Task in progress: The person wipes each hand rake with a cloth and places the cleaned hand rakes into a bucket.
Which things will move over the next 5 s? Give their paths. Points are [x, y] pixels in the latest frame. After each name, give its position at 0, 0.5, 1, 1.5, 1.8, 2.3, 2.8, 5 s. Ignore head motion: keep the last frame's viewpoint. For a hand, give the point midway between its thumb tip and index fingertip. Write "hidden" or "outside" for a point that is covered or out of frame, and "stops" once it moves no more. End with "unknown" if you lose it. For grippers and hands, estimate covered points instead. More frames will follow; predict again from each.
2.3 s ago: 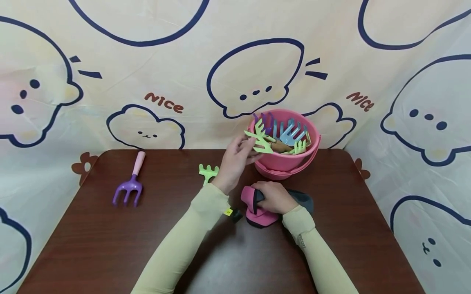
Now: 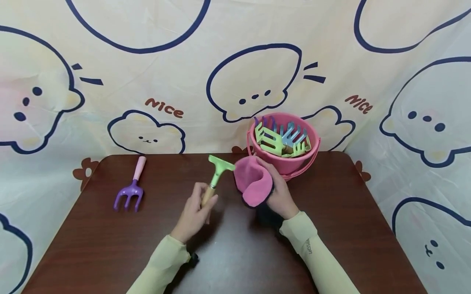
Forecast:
green hand rake with wooden handle: [213, 184] [234, 199] [235, 198] [239, 199] [237, 205] [242, 205] [241, 201] [237, 199]
pink and black cloth: [255, 186] [253, 202] [256, 203] [261, 197] [253, 197] [253, 204] [260, 193] hidden
left hand: [210, 194] [228, 207] [229, 207] [233, 210] [233, 210] [236, 214] [236, 216] [228, 212]
right hand: [249, 175] [245, 180] [250, 179] [263, 177] [248, 177] [249, 180] [257, 171] unknown

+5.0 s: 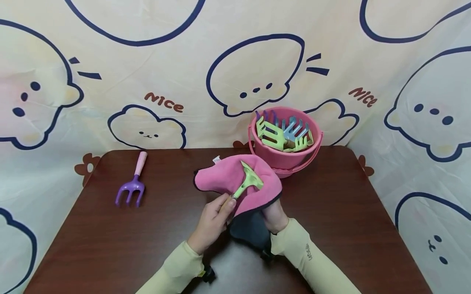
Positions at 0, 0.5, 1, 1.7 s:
green hand rake with wooden handle: [237, 194] [242, 179] [237, 184] [220, 202]
pink and black cloth: hidden hidden [248, 208] [244, 218]
left hand: [229, 207] [232, 203] [225, 200] [215, 194]

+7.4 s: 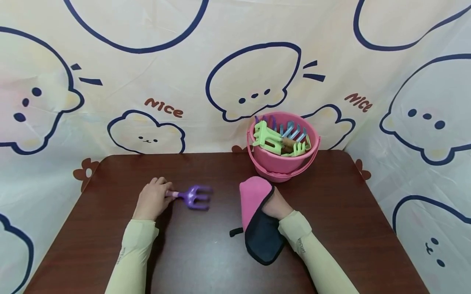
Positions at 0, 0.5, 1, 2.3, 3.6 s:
purple hand rake with pink handle: [181, 195] [206, 179] [234, 188] [234, 190] [241, 183]
left hand: [168, 192] [199, 186] [226, 197] [226, 196] [235, 204]

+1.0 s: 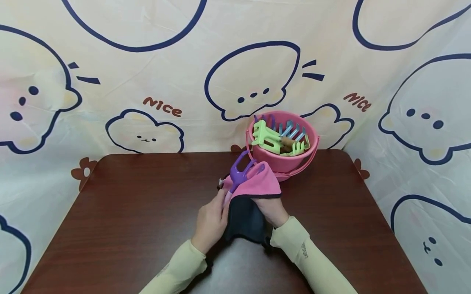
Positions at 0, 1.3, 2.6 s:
purple hand rake with pink handle: [233, 188] [233, 189] [240, 182]
left hand: [225, 196] [225, 196] [233, 204]
right hand: [245, 182] [256, 171] unknown

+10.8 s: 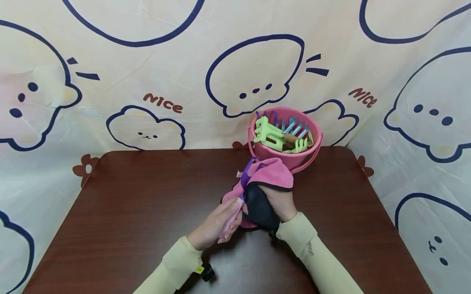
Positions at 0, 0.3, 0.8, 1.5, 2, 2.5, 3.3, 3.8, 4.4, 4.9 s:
purple hand rake with pink handle: [242, 196] [248, 201] [244, 206] [248, 200] [245, 178] [238, 188] [239, 180] [225, 193] [216, 185] [215, 150]
pink and black cloth: [261, 191] [272, 191] [264, 189] [270, 186] [254, 195] [253, 199] [243, 201] [239, 210] [251, 202] [252, 214]
left hand: [239, 209] [243, 213] [240, 212] [242, 212] [241, 207] [235, 204] [228, 195] [216, 189] [193, 177] [192, 144]
right hand: [249, 173] [260, 169] [248, 173] [264, 166] [245, 175] [239, 184] [231, 187] [225, 203] [235, 198] [238, 200]

